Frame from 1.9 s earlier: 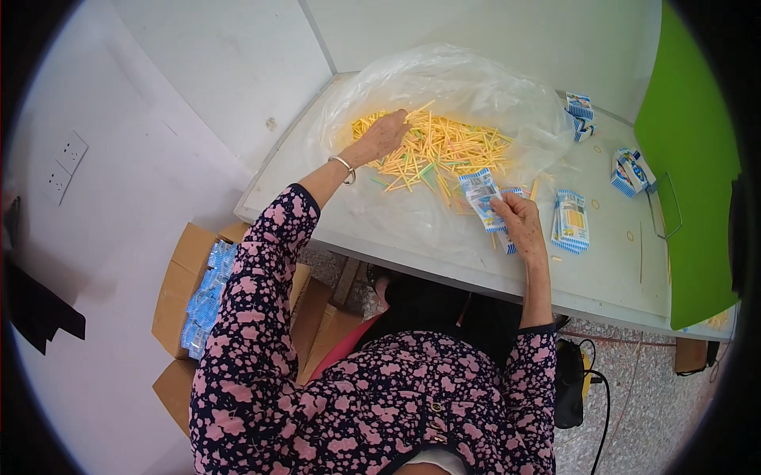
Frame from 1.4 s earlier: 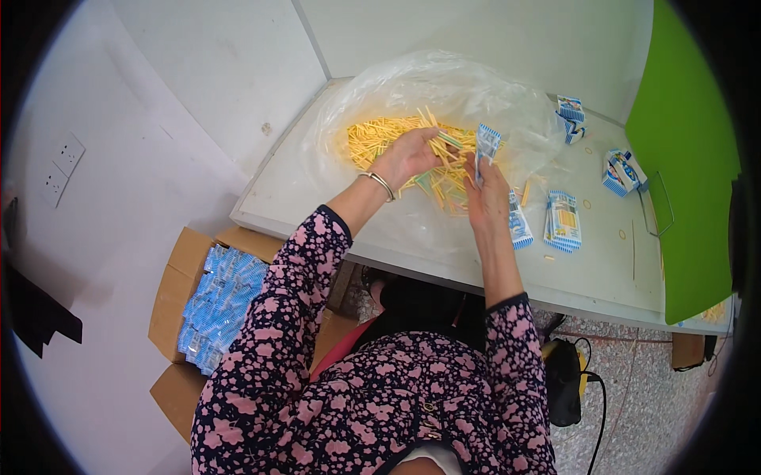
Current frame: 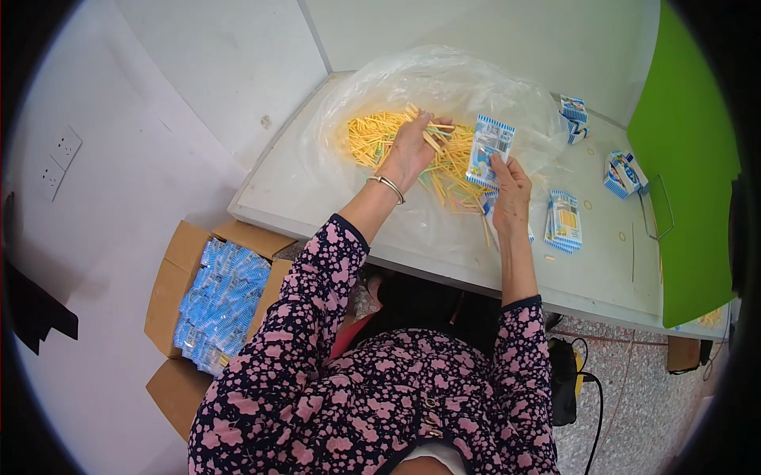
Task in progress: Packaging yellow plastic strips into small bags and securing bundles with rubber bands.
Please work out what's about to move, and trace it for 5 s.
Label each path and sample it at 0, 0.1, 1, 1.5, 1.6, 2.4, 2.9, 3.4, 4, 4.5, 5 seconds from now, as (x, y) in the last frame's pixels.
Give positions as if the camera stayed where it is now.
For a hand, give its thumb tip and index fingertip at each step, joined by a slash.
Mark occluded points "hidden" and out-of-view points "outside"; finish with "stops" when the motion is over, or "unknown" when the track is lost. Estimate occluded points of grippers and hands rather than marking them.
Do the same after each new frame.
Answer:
small blue and white plastic bag: (490, 151) (492, 157) (479, 190) (482, 196) (482, 196) (491, 184) (489, 183) (491, 186) (492, 188) (503, 186) (532, 177)
bunch of yellow plastic strips: (429, 133) (432, 134) (449, 128) (462, 139) (466, 143) (490, 187) (488, 189) (489, 191) (491, 194) (503, 192) (529, 184)
left hand: (427, 111)/(436, 115) (422, 110)/(432, 113) (443, 95)/(454, 113) (468, 112)/(480, 138) (473, 118)/(485, 143) (493, 147)/(494, 146) (495, 172)/(503, 152) (502, 181)/(510, 157) (500, 177)/(506, 157) (441, 181)/(445, 179) (453, 180)/(462, 174)
right hand: (494, 157)/(490, 157) (497, 163)/(492, 164) (487, 195)/(477, 194) (489, 199)/(483, 201) (489, 198)/(483, 200) (500, 188)/(489, 180) (492, 193)/(485, 186) (491, 191)/(483, 191) (492, 195)/(485, 195) (500, 195)/(494, 197) (529, 185)/(521, 180)

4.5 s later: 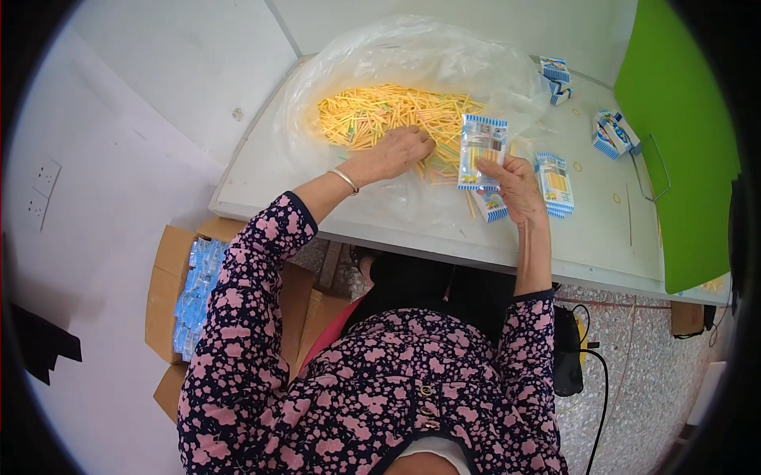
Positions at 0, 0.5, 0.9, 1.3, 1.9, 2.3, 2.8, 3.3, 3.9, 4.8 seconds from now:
small blue and white plastic bag: (483, 152) (512, 140) (510, 146) (488, 153) (479, 160) (480, 162) (478, 165) (556, 178) stops
small blue and white plastic bag: (493, 194) (493, 194) (493, 194) (493, 194) (493, 194) (493, 194) (493, 194) (493, 194) (488, 180) (452, 171)
bunch of yellow plastic strips: (483, 158) (510, 148) (509, 152) (488, 159) (479, 166) (480, 168) (478, 171) (556, 183) stops
single yellow plastic strip: hidden hidden (458, 145) (455, 81) (474, 107) (480, 116) (483, 158) hidden hidden hidden
left hand: (419, 153)/(423, 150) (431, 150)/(439, 143) (445, 148)/(457, 142) (456, 81)/(457, 69) (469, 95)/(470, 88) (463, 88)/(467, 89) (477, 129)/(479, 130) (468, 135)/(469, 133) (472, 146)/(470, 144) (456, 153)/(447, 151)
right hand: (481, 161)/(474, 164) (511, 148)/(502, 144) (509, 155)/(500, 153) (487, 161)/(479, 167) (478, 167)/(471, 170) (480, 169)/(473, 168) (479, 171)/(471, 172) (560, 183)/(568, 182) (506, 179)/(513, 172) (468, 168)/(466, 172)

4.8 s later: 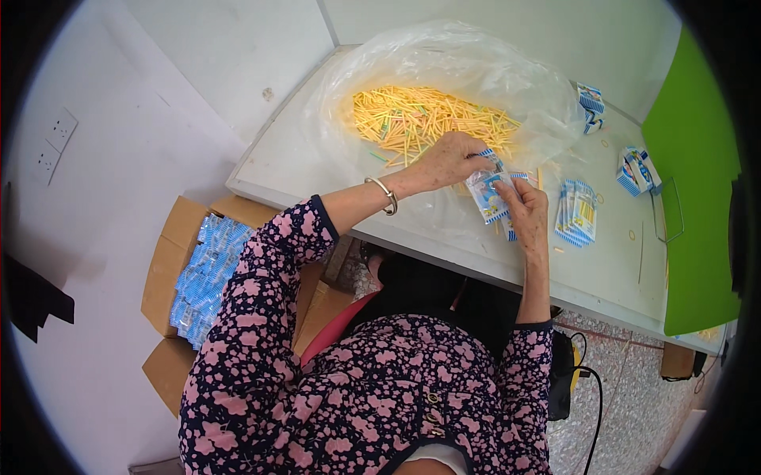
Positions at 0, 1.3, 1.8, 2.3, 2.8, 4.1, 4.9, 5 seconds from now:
small blue and white plastic bag: (489, 188) (483, 186) (483, 185) (502, 159) (484, 110) (478, 128) (488, 141) (490, 141)
bunch of yellow plastic strips: hidden hidden (357, 101) (385, 87) (439, 114) (427, 90) (452, 94) (454, 102)
left hand: (489, 168)/(480, 165) (356, 114)/(359, 110) (361, 114)/(364, 108) (387, 97)/(381, 92) (437, 102)/(448, 108) (427, 76)/(435, 81) (462, 81)/(474, 99) (463, 85)/(476, 105)
right hand: (498, 185)/(495, 188) (494, 187)/(499, 204) (494, 189)/(500, 208) (503, 177)/(496, 190) (475, 126)/(467, 123) (485, 156)/(478, 160) (493, 168)/(483, 172) (494, 168)/(484, 174)

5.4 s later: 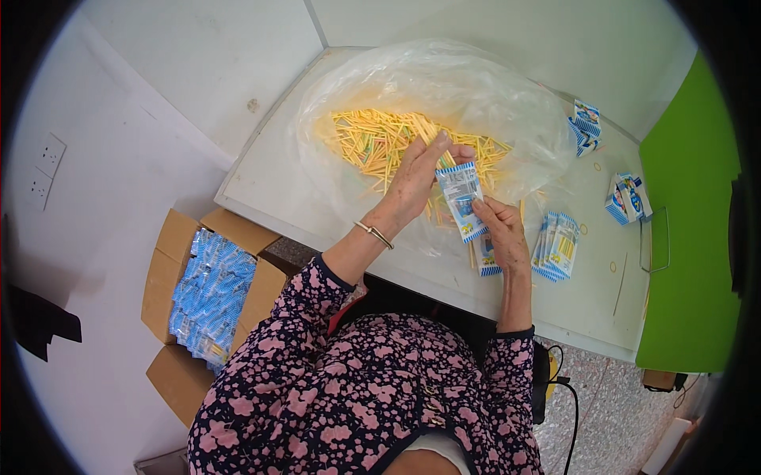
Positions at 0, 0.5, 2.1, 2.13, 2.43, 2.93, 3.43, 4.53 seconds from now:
small blue and white plastic bag: (464, 201) (467, 197) (493, 197) (492, 197) (491, 201) (472, 213) (494, 217) (563, 244)
bunch of yellow plastic strips: (438, 147) (463, 185) (493, 204) (492, 205) (490, 208) (473, 219) (493, 226) (563, 248)
single green plastic strip: hidden hidden hidden hidden (413, 161) (473, 164) hidden hidden
left hand: (451, 137)/(464, 152) (465, 148)/(478, 149) (425, 175)/(419, 169) (425, 174)/(420, 169) (408, 162)/(408, 155) (471, 152)/(477, 146) (485, 189)/(491, 181) (475, 201)/(476, 197)
right hand: (476, 204)/(464, 207) (480, 202)/(467, 199) (490, 204)/(483, 198) (488, 204)/(481, 198) (487, 207)/(480, 203) (471, 219)/(464, 218) (491, 225)/(485, 223) (505, 230)/(518, 225)

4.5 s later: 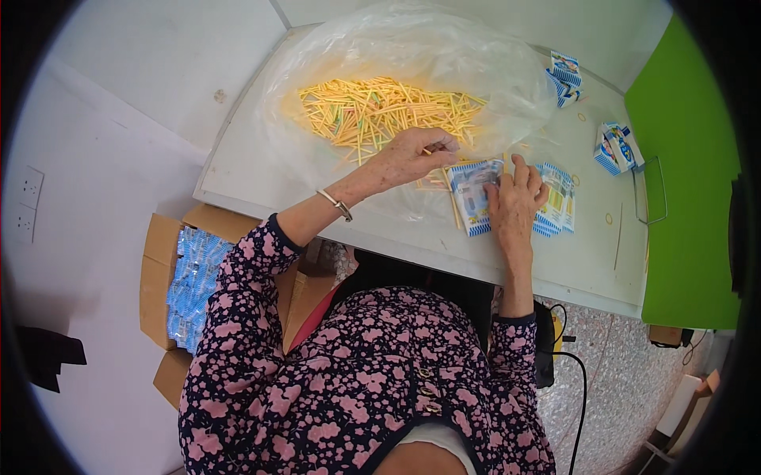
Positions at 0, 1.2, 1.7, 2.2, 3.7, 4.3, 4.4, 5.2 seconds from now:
small blue and white plastic bag: (476, 196) (427, 191) (423, 193) (424, 192) (480, 121) (483, 122) (479, 124) (458, 164)
bunch of yellow plastic strips: hidden hidden hidden (419, 99) (431, 116) (440, 124) (440, 123) (413, 81)
left hand: (453, 160)/(454, 155) (420, 119)/(411, 110) (427, 116)/(422, 105) (421, 110)/(423, 102) (436, 98)/(445, 106) (458, 118)/(459, 109) (460, 122)/(466, 115) (413, 53)/(438, 78)
right hand: (490, 188)/(503, 182) (439, 185)/(451, 200) (435, 187)/(443, 194) (434, 186)/(443, 193) (484, 125)/(475, 119) (484, 129)/(475, 118) (484, 128)/(473, 116) (467, 159)/(460, 165)

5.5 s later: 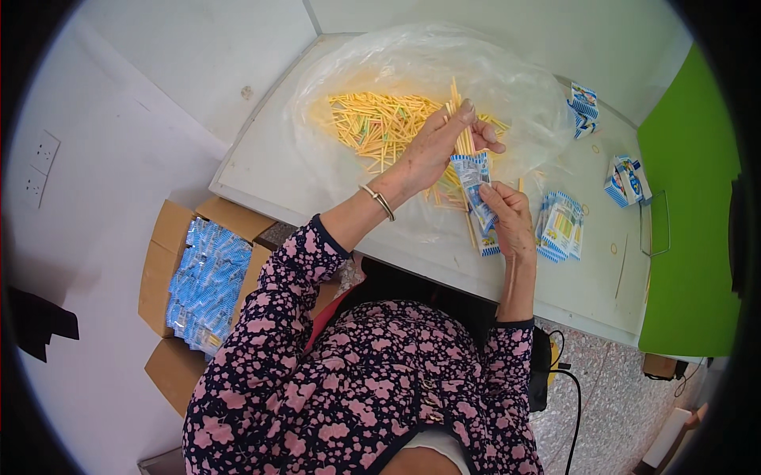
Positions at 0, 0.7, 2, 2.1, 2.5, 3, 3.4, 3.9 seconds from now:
small blue and white plastic bag: (476, 190) (484, 186) (508, 178) (506, 177) (510, 175) (510, 179) (499, 183) (494, 184)
bunch of yellow plastic strips: (461, 125) (482, 169) (508, 185) (505, 184) (508, 182) (509, 186) (498, 188) (494, 191)
left hand: (468, 104)/(489, 135) (495, 151)/(498, 144) (425, 166)/(432, 161) (423, 175)/(433, 173) (429, 178)/(433, 176) (420, 182)/(420, 180) (418, 188)/(427, 187) (422, 170)/(430, 164)
right hand: (482, 189)/(474, 194) (494, 187)/(483, 183) (504, 188)/(498, 181) (502, 189)/(496, 181) (505, 187)/(499, 178) (508, 188)/(501, 181) (495, 191)/(489, 182) (491, 194)/(486, 183)

